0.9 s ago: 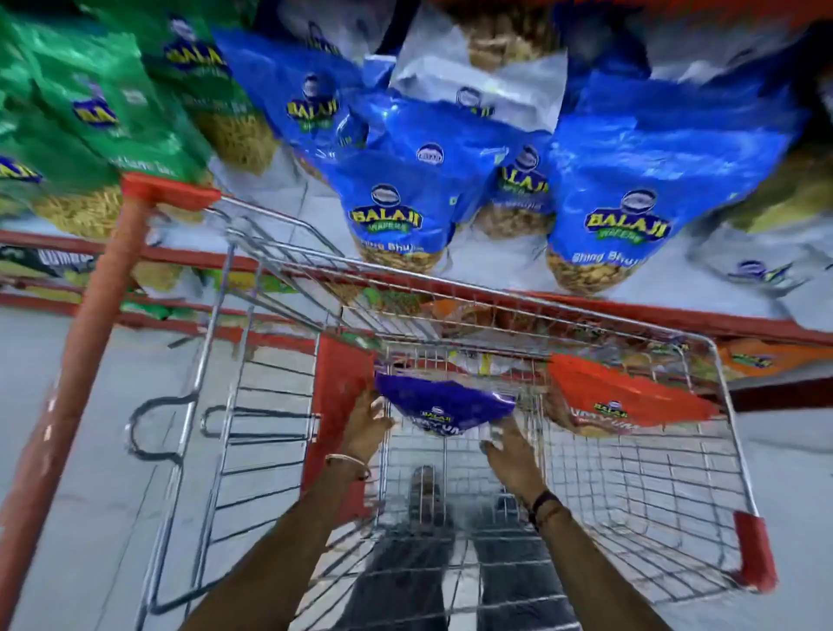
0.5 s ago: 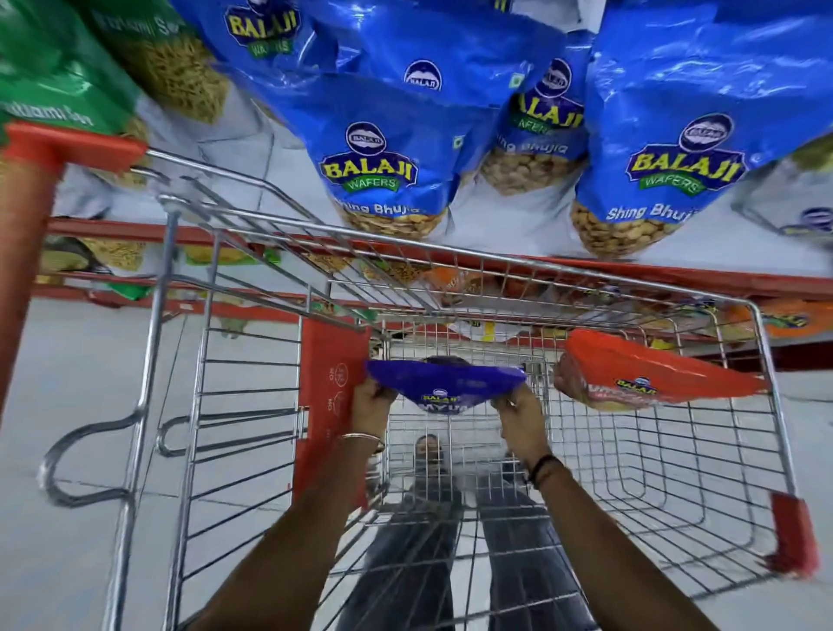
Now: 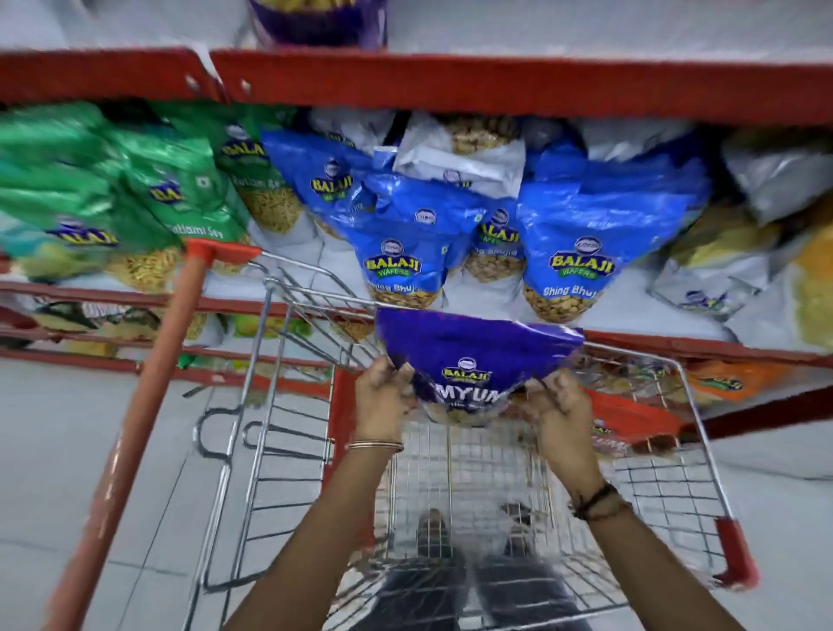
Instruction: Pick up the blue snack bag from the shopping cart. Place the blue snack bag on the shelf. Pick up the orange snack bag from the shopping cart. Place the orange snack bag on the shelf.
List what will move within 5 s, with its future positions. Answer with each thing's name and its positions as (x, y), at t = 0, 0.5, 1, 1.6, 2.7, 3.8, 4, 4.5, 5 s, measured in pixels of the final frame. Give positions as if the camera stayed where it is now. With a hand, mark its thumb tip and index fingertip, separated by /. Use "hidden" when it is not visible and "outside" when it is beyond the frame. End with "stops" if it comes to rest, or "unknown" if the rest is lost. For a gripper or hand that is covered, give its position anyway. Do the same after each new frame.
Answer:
dark blue Numyums snack bag: (471, 364) (673, 42) outside outside outside stops
orange Numyums snack bag: (627, 422) (627, 422) (627, 422) (627, 422) (627, 422) (582, 418) (587, 405) (728, 278) outside
left hand: (414, 373)/(410, 364) (480, 101)/(473, 134) outside outside (589, 191)/(587, 163) (539, 422)/(548, 412) (537, 401)/(548, 391) (634, 276)/(633, 266) outside
right hand: (526, 382)/(524, 373) (821, 86)/outside outside outside (684, 260)/(675, 239) (642, 443)/(633, 429) (645, 426)/(649, 431) outside outside

